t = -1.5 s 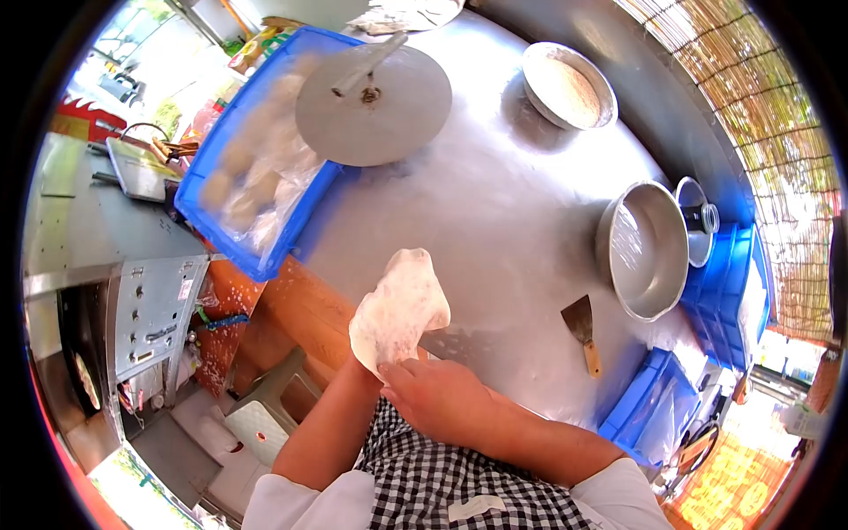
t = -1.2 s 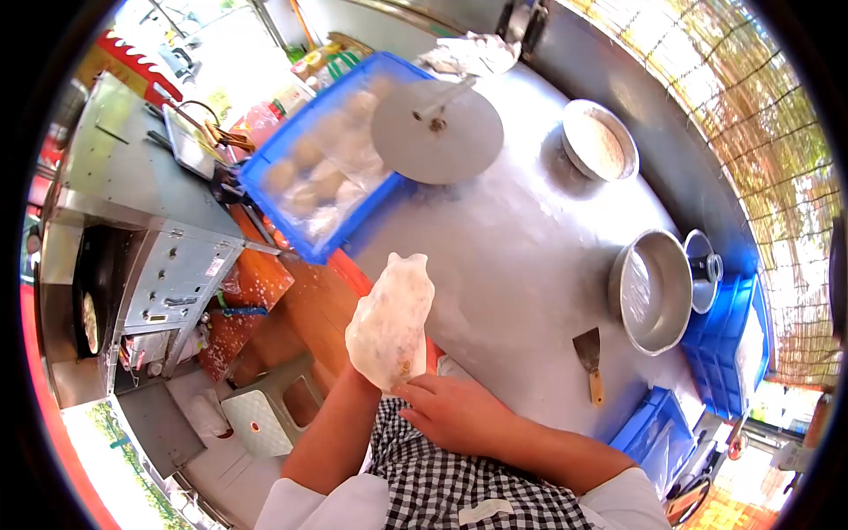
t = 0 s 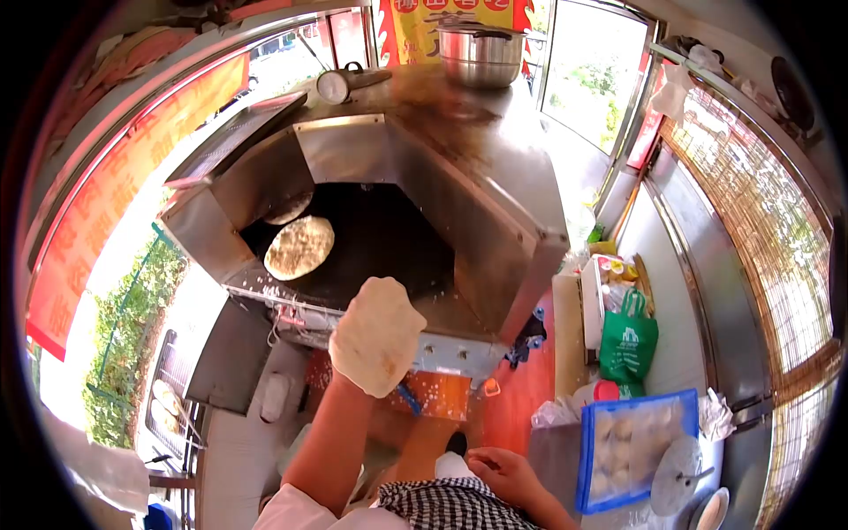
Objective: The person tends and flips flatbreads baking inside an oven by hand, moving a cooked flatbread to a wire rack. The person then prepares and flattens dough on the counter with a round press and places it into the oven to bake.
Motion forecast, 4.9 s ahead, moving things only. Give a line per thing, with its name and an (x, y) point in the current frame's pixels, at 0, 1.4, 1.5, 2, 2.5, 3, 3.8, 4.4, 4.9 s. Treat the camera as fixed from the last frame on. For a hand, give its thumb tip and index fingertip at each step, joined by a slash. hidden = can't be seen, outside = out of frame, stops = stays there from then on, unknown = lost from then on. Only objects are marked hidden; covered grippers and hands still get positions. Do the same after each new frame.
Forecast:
round flatbread: (376, 337) (397, 256) (394, 251) (395, 247) (399, 244) (401, 236) (398, 220) (400, 207) (400, 202)
round flatbread: (299, 248) (299, 248) (299, 248) (299, 248) (313, 225) (326, 166) stops
left hand: (405, 319)/(407, 305) (395, 233)/(384, 209) (393, 233)/(384, 210) (396, 290)/(392, 255) (331, 257)/(315, 240) (391, 266)/(383, 237) (442, 271)/(441, 243) (410, 269)/(403, 237) (406, 248)/(393, 219)
right hand: (473, 465)/(474, 453) (426, 355)/(435, 352) (429, 357)/(438, 355) (433, 365)/(441, 362) (443, 379)/(451, 376) (443, 377)/(452, 373) (441, 379)/(449, 377) (443, 378)/(452, 377) (445, 385)/(455, 384)

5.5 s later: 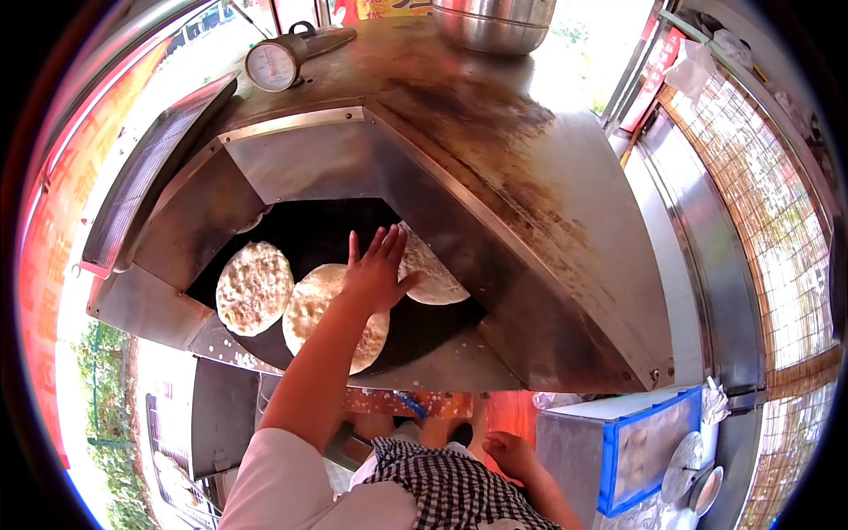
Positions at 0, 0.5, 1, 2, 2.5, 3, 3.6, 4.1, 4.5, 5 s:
round flatbread: (429, 269) (409, 257) (409, 257) (409, 257) (409, 257) hidden hidden hidden hidden hidden
round flatbread: (335, 318) (335, 318) (353, 320) (377, 312) (381, 307) (384, 302) (401, 308) stops
round flatbread: (254, 288) (254, 288) (254, 288) (254, 288) (254, 288) (254, 288) (283, 326) (283, 337) (295, 338) (320, 342)
left hand: (421, 279)/(402, 236) (432, 326)/(424, 280) (379, 319)/(360, 280) (407, 322)/(405, 273) (420, 326)/(428, 279) (429, 314)/(434, 270) (292, 331)/(275, 309) (277, 338)/(255, 320) (348, 320)/(312, 287) (364, 345)/(341, 291)
right hand: (483, 446)/(489, 438) (479, 443)/(485, 435) (484, 447)/(489, 438) (483, 447)/(488, 440) (481, 444)/(487, 438) (480, 444)/(485, 437) (492, 442)/(496, 435) (494, 440)/(498, 431) (504, 443)/(508, 436) (504, 446)/(507, 440)

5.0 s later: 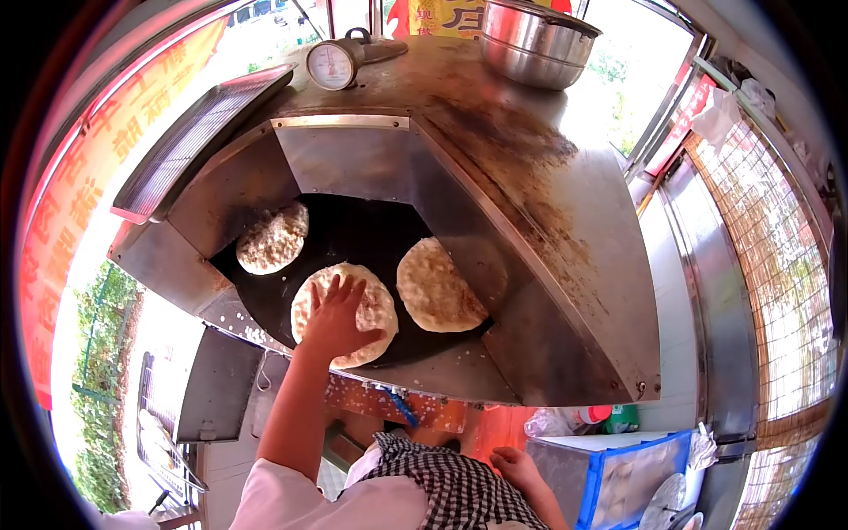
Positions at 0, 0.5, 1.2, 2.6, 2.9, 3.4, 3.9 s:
round flatbread: (344, 314) (346, 316) (373, 308) (425, 273) stops
left hand: (376, 337)/(362, 283) (374, 326)/(369, 270) (362, 282)/(358, 260) (368, 329)/(366, 313) (362, 352)/(361, 340) (343, 369)/(341, 356) (313, 362)/(308, 349)
right hand: (491, 457)/(495, 453) (488, 457)/(492, 453) (488, 457)/(491, 454) (498, 461)/(501, 458) (498, 456)/(500, 454) (503, 454)/(503, 454) (519, 468)/(517, 470)

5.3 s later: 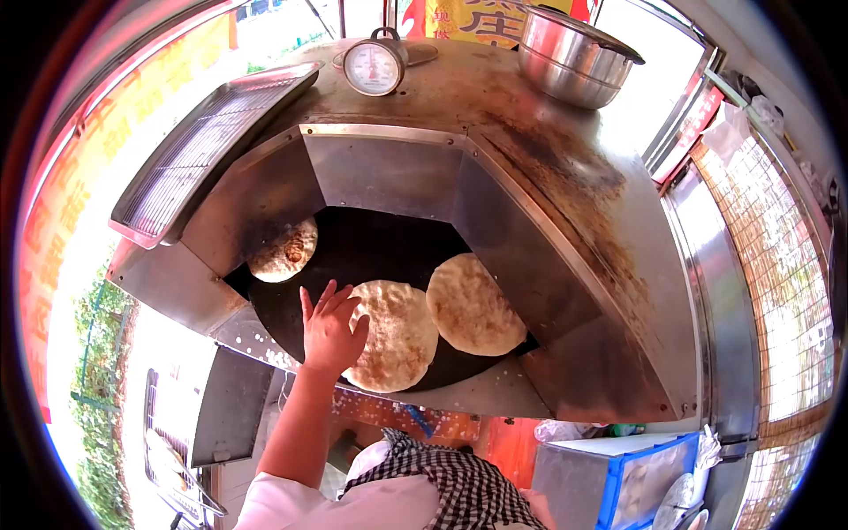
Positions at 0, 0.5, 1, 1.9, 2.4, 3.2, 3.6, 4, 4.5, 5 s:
round flatbread: (386, 335) (391, 335) (403, 342) (429, 350) stops
round flatbread with browned spot: (282, 250) (282, 250) (282, 250) (282, 250) (282, 250) (292, 287) (300, 289) (303, 294) (305, 301) (314, 317)
left hand: (362, 319)/(358, 300) (354, 310)/(351, 295) (379, 318)/(376, 291) (355, 319)/(348, 298) (334, 353)/(329, 336) (294, 307)/(282, 289) (283, 289)/(276, 273) (259, 300)/(260, 287) (268, 336)/(273, 321) (310, 371)/(313, 344)

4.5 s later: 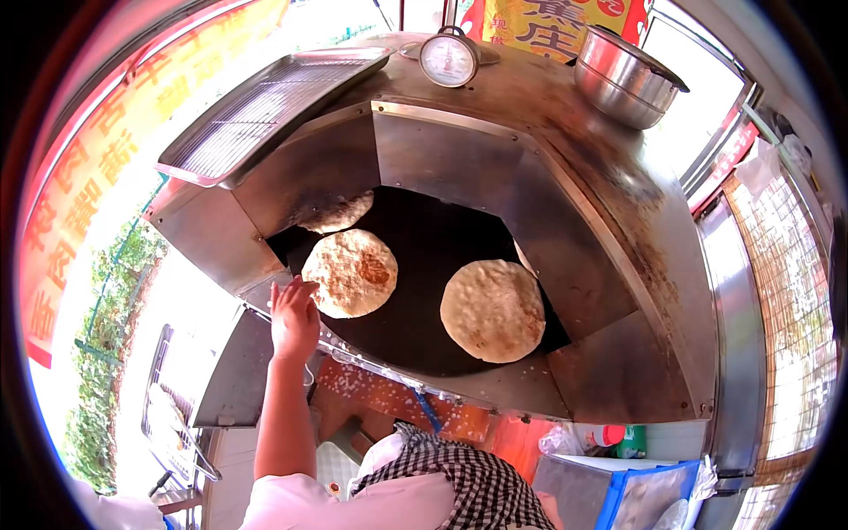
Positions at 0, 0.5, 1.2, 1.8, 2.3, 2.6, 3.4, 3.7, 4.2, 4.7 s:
round flatbread: (338, 212) (338, 212) (338, 212) (338, 212) (338, 212) (338, 212) (367, 271) (385, 285) (419, 295) (489, 315)
round flatbread with browned spot: (348, 273) (354, 290) (367, 279) (300, 151) (248, 111) stops
left hand: (306, 300)/(314, 287) (344, 341)/(352, 314) (349, 294)/(350, 292) (196, 163)/(203, 154) (178, 262)/(156, 251) (296, 267)/(288, 254) (389, 276)/(384, 278) (362, 274)/(361, 267) (403, 303)/(401, 297) (476, 324)/(473, 314)

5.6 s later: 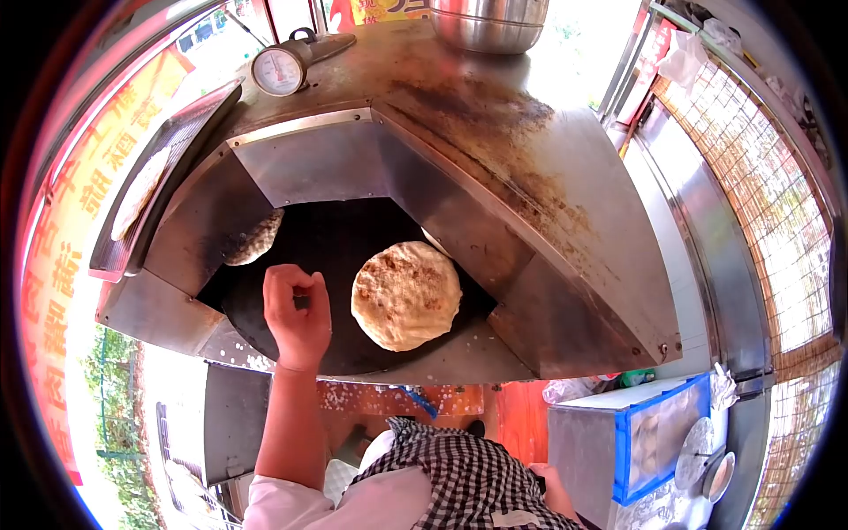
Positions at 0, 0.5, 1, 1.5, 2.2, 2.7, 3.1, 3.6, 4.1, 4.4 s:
round flatbread: (405, 295) (415, 291) (428, 287) (428, 266) stops
round flatbread: (256, 238) (256, 238) (256, 238) (256, 238) (256, 238) (256, 238) (256, 238) (244, 270) (254, 273) (258, 274)
left hand: (318, 275)/(310, 287) (396, 303)/(395, 278) (420, 303)/(419, 283) (344, 316)/(340, 318) (320, 352)/(316, 352) (324, 341)/(320, 340) (303, 319)/(290, 301) (272, 287)/(250, 274) (270, 259)/(247, 249) (275, 259)/(256, 251)
right hand: (528, 465)/(525, 467) (531, 458)/(529, 460) (532, 465)/(530, 465) (532, 459)/(528, 464) (532, 443)/(531, 448) (531, 447)/(534, 452) (530, 449)/(529, 455) (525, 452)/(524, 457) (523, 455)/(522, 460) (520, 462)/(518, 466)

